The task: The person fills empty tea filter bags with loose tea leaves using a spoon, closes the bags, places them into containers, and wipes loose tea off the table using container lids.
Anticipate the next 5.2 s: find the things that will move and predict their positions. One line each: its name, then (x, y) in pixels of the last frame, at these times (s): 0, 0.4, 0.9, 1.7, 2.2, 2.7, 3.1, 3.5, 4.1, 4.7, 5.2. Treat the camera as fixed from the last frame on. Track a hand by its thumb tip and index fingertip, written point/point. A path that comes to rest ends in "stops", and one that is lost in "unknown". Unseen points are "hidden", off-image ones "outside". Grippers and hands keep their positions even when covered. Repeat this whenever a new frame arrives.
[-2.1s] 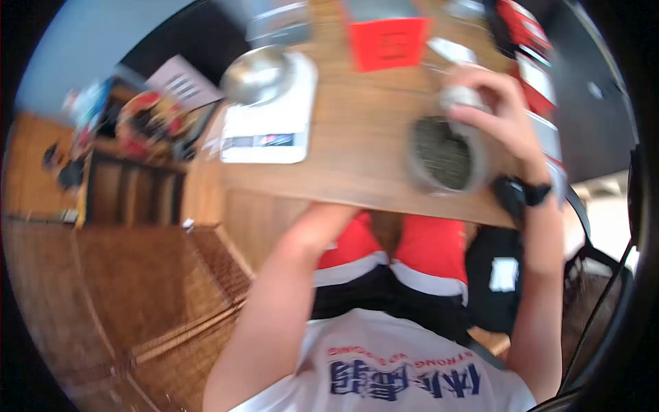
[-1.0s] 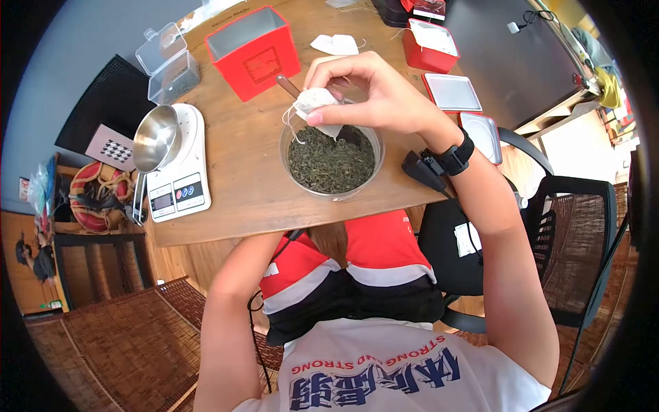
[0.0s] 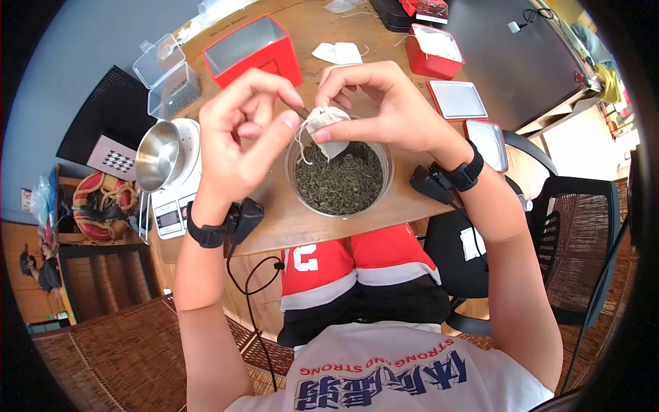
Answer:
white drawstring tea bag: (328, 130) (332, 126) (307, 131) (330, 133) (346, 128) (332, 151) (349, 146) (322, 139) (318, 145) (340, 136) (342, 138)
left hand: (291, 113)/(291, 98) (311, 123)/(313, 107) (303, 112)/(301, 100) (302, 117)/(302, 109) (307, 124)/(305, 123) (313, 125)/(313, 119) (317, 139)/(318, 137) (304, 120)/(306, 114) (309, 122)/(309, 118) (308, 117)/(308, 115) (311, 135)/(310, 122)
right hand: (322, 140)/(323, 120) (319, 127)/(323, 110) (321, 102)/(309, 96) (331, 107)/(334, 99) (346, 99)/(348, 92) (334, 108)/(333, 103) (320, 99)/(322, 114) (327, 132)/(322, 112) (321, 127)/(328, 112) (330, 132)/(344, 120) (327, 126)/(341, 118)

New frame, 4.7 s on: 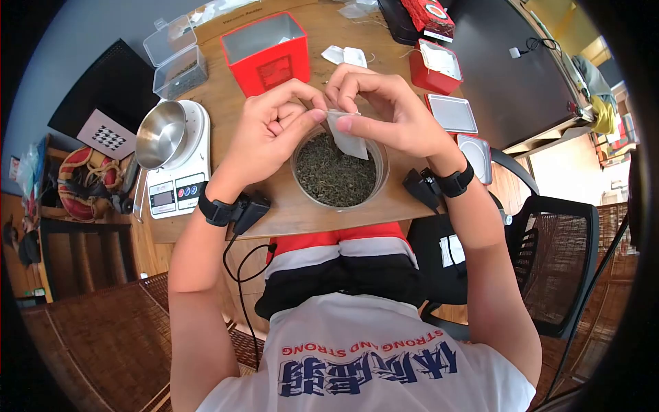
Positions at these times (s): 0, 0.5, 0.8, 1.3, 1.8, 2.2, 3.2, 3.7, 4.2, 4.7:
white drawstring tea bag: (348, 135) (350, 137) (343, 141) (346, 139) (336, 107) (342, 113) (336, 116) (329, 101) (329, 110) (327, 94)
left hand: (320, 114)/(320, 111) (321, 130)/(322, 118) (327, 132)/(326, 126) (329, 133)/(331, 128) (303, 107)/(305, 107) (311, 130)/(318, 128) (316, 113)/(313, 113) (293, 93)/(295, 90) (304, 97)/(303, 98) (306, 101)/(303, 111)
right hand: (340, 129)/(354, 121) (339, 124)/(352, 118) (339, 127)/(349, 120) (338, 115)/(345, 106) (331, 126)/(323, 87) (363, 95)/(356, 83) (350, 97)/(332, 88) (349, 83)/(341, 88) (345, 99)/(345, 105) (346, 88)/(339, 91)

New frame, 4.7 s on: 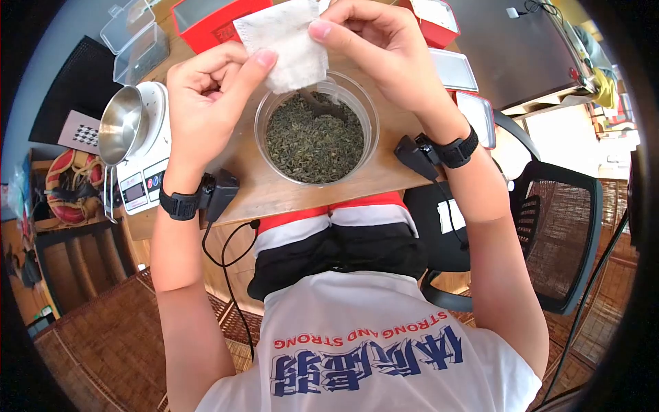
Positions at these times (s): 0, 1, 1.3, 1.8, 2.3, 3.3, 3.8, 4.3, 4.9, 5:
white drawstring tea bag: (288, 45) outside outside (428, 9) stops
white drawstring tea bag: (387, 70) (387, 70) (387, 70) (387, 70) (387, 70) (319, 113) (307, 109) (309, 105) (307, 112) (312, 110)
left hand: (266, 58)/(263, 71) (230, 48)/(248, 85) (216, 46)/(246, 88) (220, 44)/(251, 88) (223, 44)/(253, 84) (293, 93)/(297, 74) (286, 86)/(285, 70) (287, 88)/(291, 72) (290, 93)/(290, 73) (293, 94)/(292, 72)
right hand: (313, 36)/(307, 42) outside outside (442, 11)/(449, 19) (381, 60)/(384, 53) (328, 93)/(321, 83) (347, 102)/(353, 93) (376, 80)/(386, 77) (320, 87)/(316, 74) (322, 87)/(317, 75)

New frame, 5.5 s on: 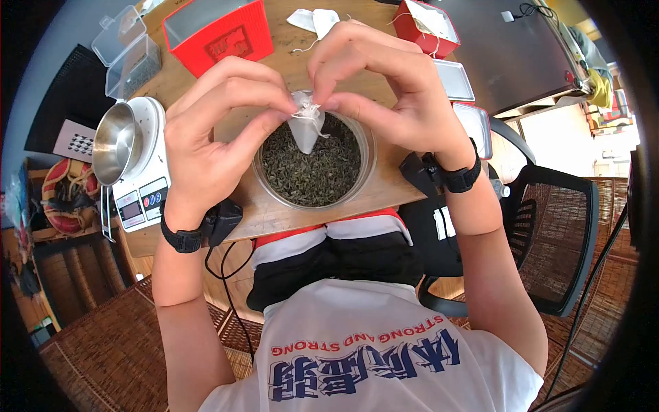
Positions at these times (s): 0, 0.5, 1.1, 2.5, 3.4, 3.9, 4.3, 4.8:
white drawstring tea bag: (306, 124) (309, 127) (317, 125) (328, 149) (325, 150) (324, 153) (328, 133) (330, 127)
left hand: (279, 113)/(286, 102) (284, 113)/(290, 105) (291, 123)/(292, 108) (302, 150)/(312, 130) (309, 138)/(301, 130) (310, 142)/(302, 135) (310, 137)/(307, 118) (294, 128)/(293, 115)
right hand: (329, 106)/(327, 96) (343, 104)/(325, 94) (344, 112)/(339, 105) (344, 140)/(330, 124) (356, 128)/(345, 110) (350, 121)/(339, 109) (357, 121)/(341, 106) (330, 162)/(323, 92)

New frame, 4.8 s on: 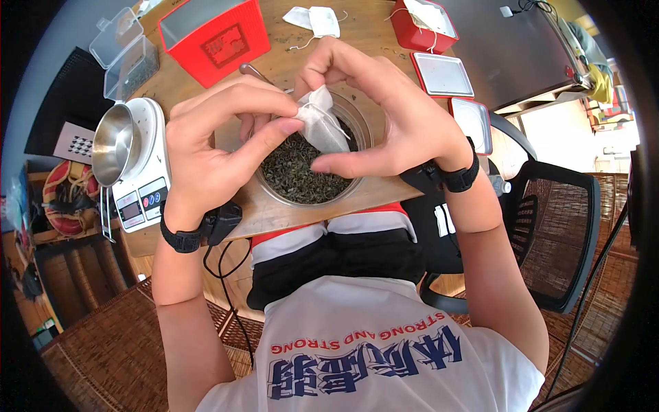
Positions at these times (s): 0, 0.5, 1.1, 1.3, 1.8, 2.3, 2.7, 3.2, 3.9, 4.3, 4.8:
white drawstring tea bag: (322, 124) (347, 81) (337, 104) (332, 106) (330, 125) (330, 119) (326, 119) (315, 101) (428, 12) (426, 15) (423, 5)
left hand: (286, 126)/(284, 113) (287, 122)/(252, 124) (271, 106)/(260, 118) (270, 107)/(260, 120) (277, 107)/(266, 116) (276, 104)/(265, 114) (300, 134)/(297, 117) (285, 107)/(275, 117) (267, 85)/(275, 90) (255, 77)/(265, 89) (254, 76)/(270, 92)
right hand: (322, 160)/(312, 89) (333, 97)/(328, 63) (319, 125)/(325, 99) (314, 125)/(321, 100) (320, 131)/(328, 115) (328, 83)/(328, 77) (318, 93)/(315, 88) (318, 107)/(308, 88) (448, 22)/outside (430, 23)/(412, 1) (419, 13)/(415, 8)

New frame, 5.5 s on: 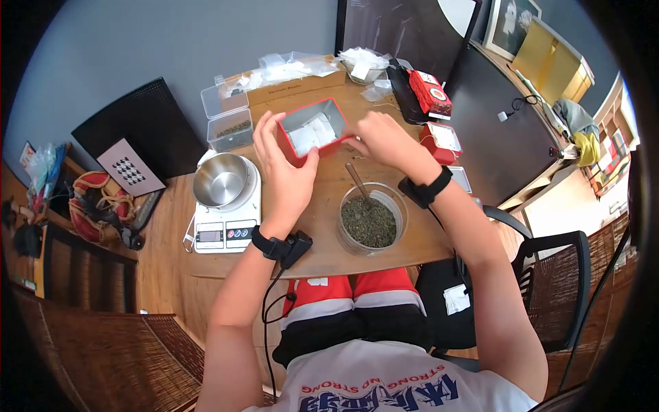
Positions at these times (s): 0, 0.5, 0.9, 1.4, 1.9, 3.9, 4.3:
large red tin: (313, 132) (325, 140) (320, 142) (330, 144) (316, 133) hidden (312, 130)
bunch of empty white tea bags: (311, 135) (323, 140) (311, 155) (315, 155) (394, 124) (442, 132) (434, 132)
single empty white tea bag: hidden hidden hidden hidden (381, 161) (418, 178) (418, 178)
left hand: (315, 149)/(285, 115) (325, 164)/(309, 118) (329, 166)/(313, 120) (331, 170)/(321, 123) (328, 159)/(299, 116) unknown
right hand: (348, 142)/(347, 133) (362, 149)/(362, 145) (320, 150)/(311, 145) (322, 166)/(311, 155) (392, 131)/(381, 122) (449, 130)/(451, 120) (442, 126)/(442, 111)

